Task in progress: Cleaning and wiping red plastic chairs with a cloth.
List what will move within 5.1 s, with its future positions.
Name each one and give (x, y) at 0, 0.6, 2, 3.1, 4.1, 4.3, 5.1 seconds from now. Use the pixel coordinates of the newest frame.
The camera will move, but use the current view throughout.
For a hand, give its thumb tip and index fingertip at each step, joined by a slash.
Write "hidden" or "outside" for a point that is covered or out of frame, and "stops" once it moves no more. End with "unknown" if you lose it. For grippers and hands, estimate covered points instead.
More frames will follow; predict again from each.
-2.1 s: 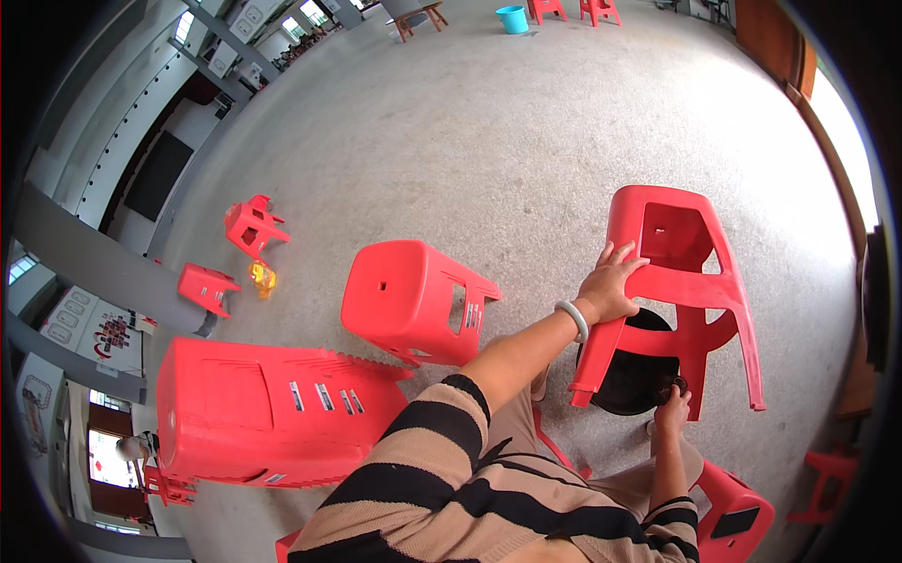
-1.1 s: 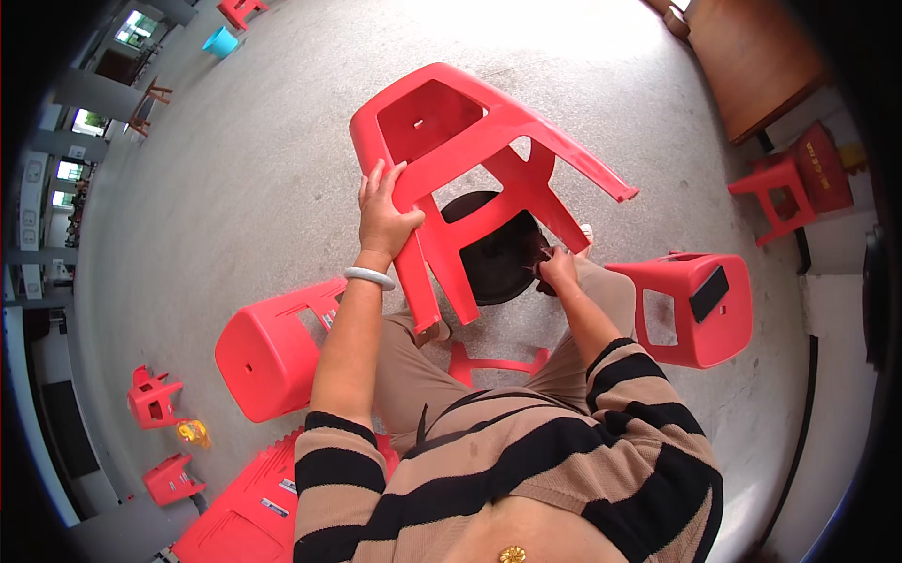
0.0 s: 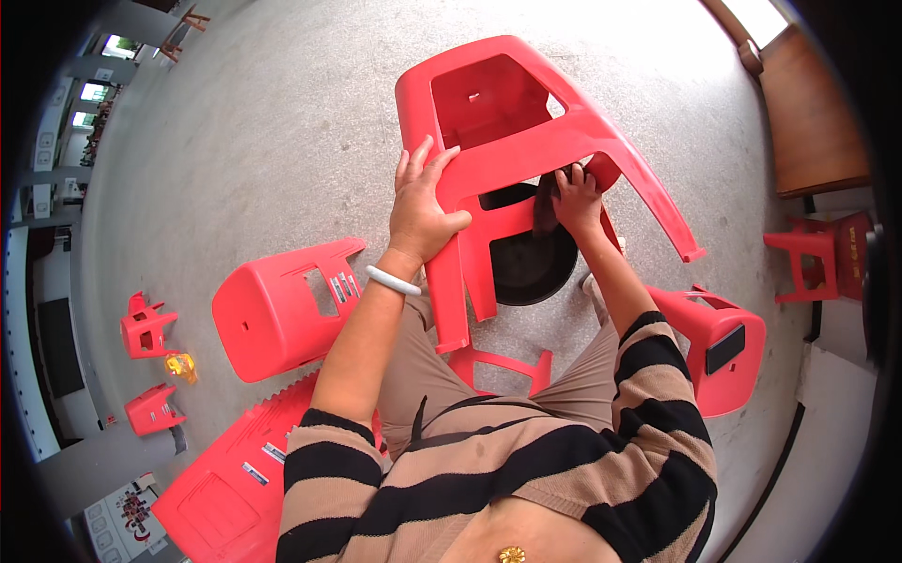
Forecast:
red plastic stool: (510, 158) hidden (525, 170) hidden hidden hidden hidden
dark brown cloth: (552, 201) (581, 221) (542, 205) (562, 202) (570, 212) (518, 226) (570, 208)
right hand: (556, 198)/(559, 170) (581, 252)/(574, 231) (547, 234)/(552, 219) (552, 232)/(555, 203) (547, 229)/(561, 223) (509, 258)/(515, 227) (545, 236)/(555, 218)

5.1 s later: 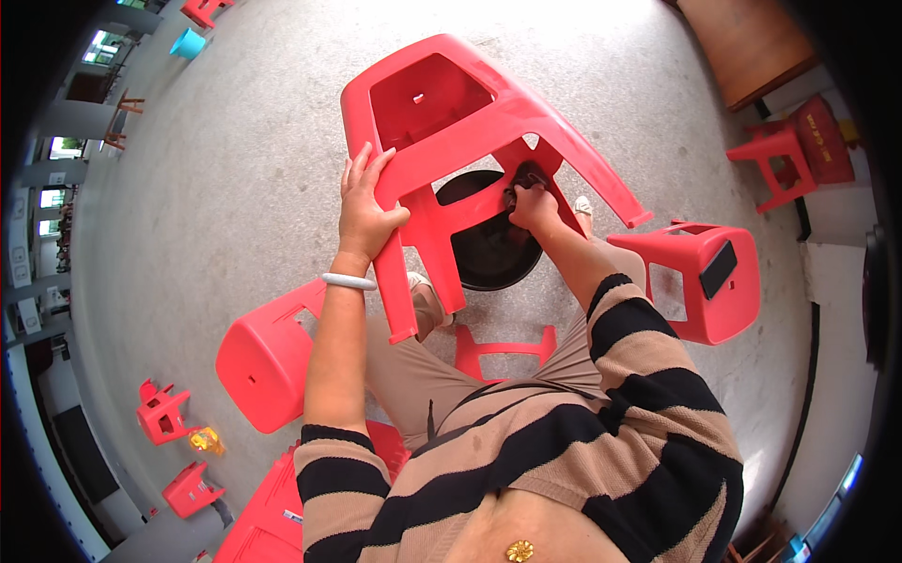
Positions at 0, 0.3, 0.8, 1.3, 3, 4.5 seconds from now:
dark brown cloth: (524, 182) (483, 211) (524, 185) (453, 226) (475, 219) (502, 181)
right hand: (509, 216)/(514, 195) (471, 242)/(478, 218) (508, 218)/(516, 195) (450, 261)/(448, 227) (462, 250)/(468, 220) (482, 213)/(489, 185)

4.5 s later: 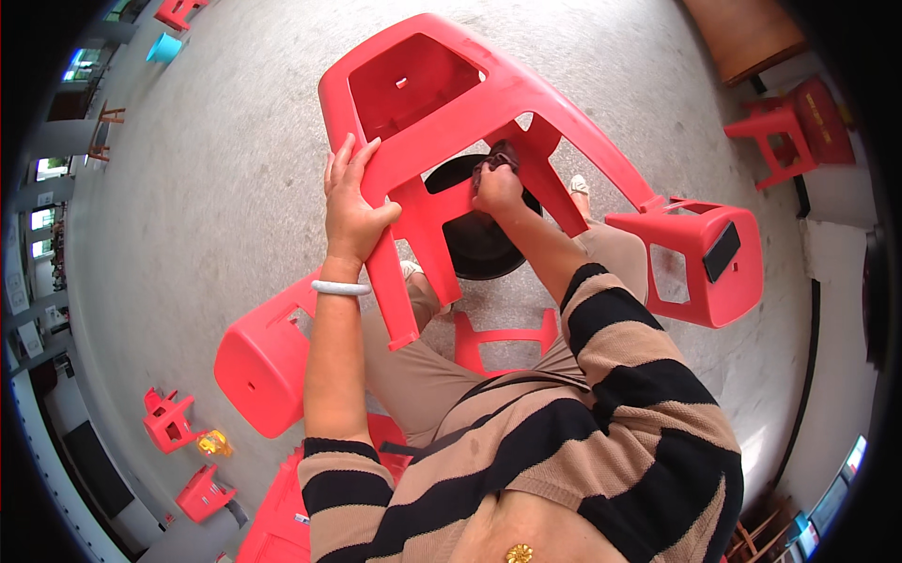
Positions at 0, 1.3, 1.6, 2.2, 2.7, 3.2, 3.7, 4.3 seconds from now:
red plastic stool: (448, 138) (448, 140) (450, 140) (455, 139) (461, 135) (449, 118) (465, 136) (491, 138)
dark brown cloth: (496, 163) (499, 174) (442, 199) (531, 165) (536, 171) (507, 184) (458, 239) (481, 247)
right hand: (476, 198)/(482, 168) (477, 208)/(492, 173) (440, 221)/(446, 208) (518, 201)/(522, 166) (523, 206)/(525, 166) (497, 211)/(501, 174) (461, 259)/(453, 225) (490, 259)/(486, 245)

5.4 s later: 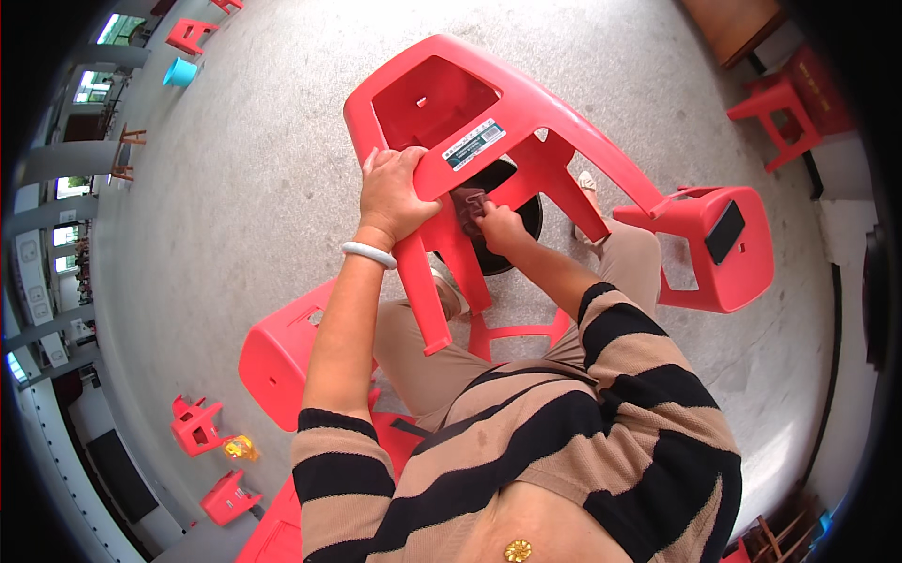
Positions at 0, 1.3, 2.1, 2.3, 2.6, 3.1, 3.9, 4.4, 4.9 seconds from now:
red plastic stool: (468, 152) (470, 153) (466, 156) (458, 160) (455, 161) (451, 164) (456, 159) (448, 162) (457, 157)
dark brown cloth: (471, 208) (464, 221) (451, 215) (453, 214) (517, 176) (450, 261) (460, 275) (458, 286) (497, 193)
right hand: (485, 232)/(480, 220) (468, 256)/(470, 239) (451, 245)/(454, 228) (467, 243)/(466, 225) (509, 211)/(515, 183) (468, 286)/(460, 271) (466, 289)/(475, 286) (468, 294)/(470, 289) (509, 193)/(510, 184)

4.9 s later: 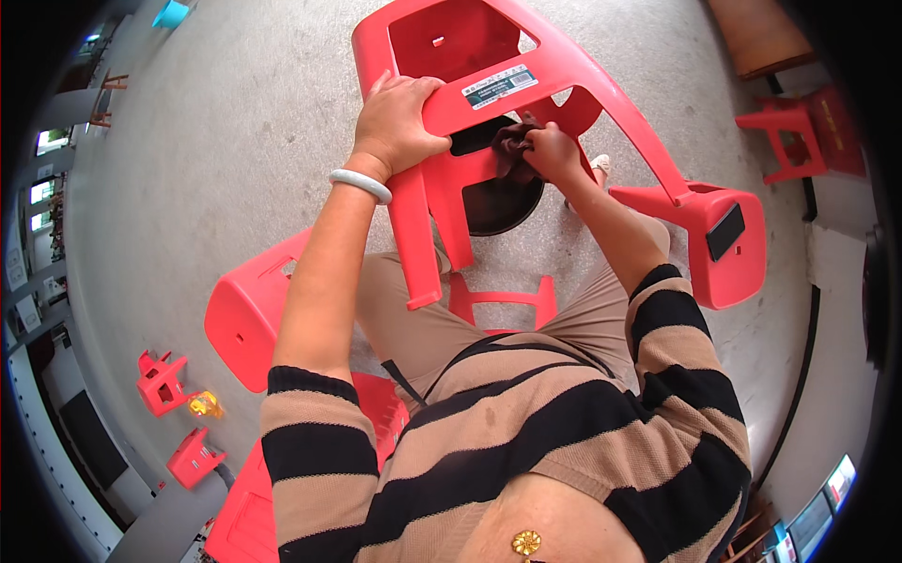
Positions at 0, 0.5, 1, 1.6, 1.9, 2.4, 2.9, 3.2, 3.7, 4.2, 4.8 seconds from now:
dark brown cloth: (513, 151) (455, 165) (528, 143) (499, 137) (497, 124) (495, 108) (525, 126) (516, 123) (516, 134) (484, 157) (432, 170)
left hand: (439, 133)/(438, 88) (442, 136)/(442, 90) (439, 133)/(440, 88) (419, 136)/(427, 90) (426, 143)/(435, 95) (428, 142)/(428, 97) (427, 137)/(433, 90) (442, 140)/(434, 90) (372, 141)/(393, 136) (376, 102)/(393, 95) (478, 12)/(465, 45)
right hand: (526, 153)/(528, 144) (458, 185)/(462, 181) (538, 162)/(541, 158) (512, 133)/(515, 133) (493, 102)/(496, 90) (502, 122)/(506, 111) (521, 156)/(536, 140) (521, 134)/(522, 131) (516, 158)/(519, 146) (473, 180)/(485, 163) (436, 183)/(435, 166)

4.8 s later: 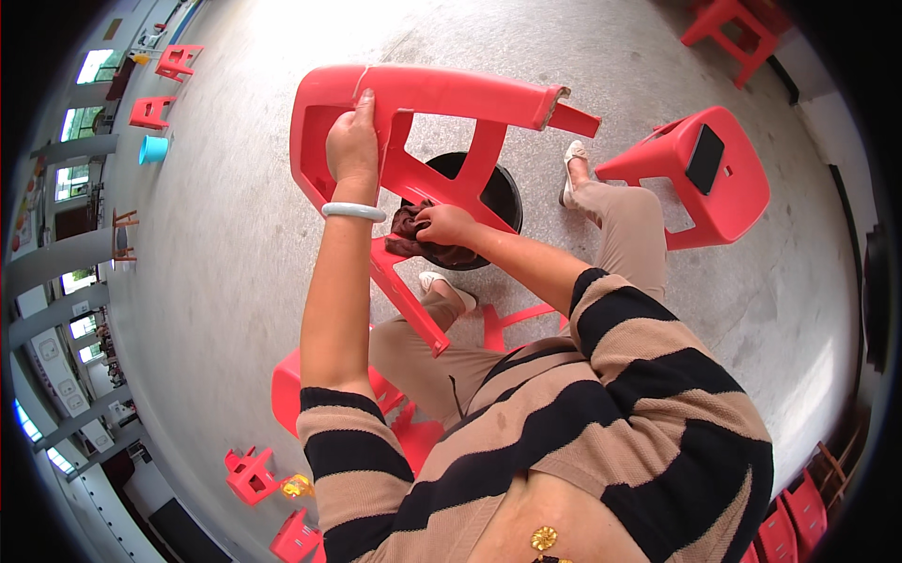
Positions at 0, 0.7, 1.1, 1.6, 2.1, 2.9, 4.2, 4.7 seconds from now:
red plastic stool: (409, 162) (432, 153) (440, 143) (411, 166) (403, 162) (403, 165) (422, 149) (404, 163)
dark brown cloth: (410, 228) (461, 218) (517, 147) (437, 214) (461, 161) (456, 268) (440, 208) (441, 237)
left hand: (360, 93)/(371, 120) (428, 177)/(393, 144) (422, 181)/(394, 151) (387, 207)/(364, 179) (390, 194)/(364, 165) (386, 196)/(360, 166) (384, 192)/(358, 163) (386, 188)/(360, 160)
right hand: (416, 238)/(413, 223) (461, 201)/(459, 197) (521, 169)/(521, 153) (449, 226)/(452, 226) (471, 185)/(472, 180) (481, 287)/(481, 284) (438, 238)/(436, 227) (458, 265)/(455, 260)

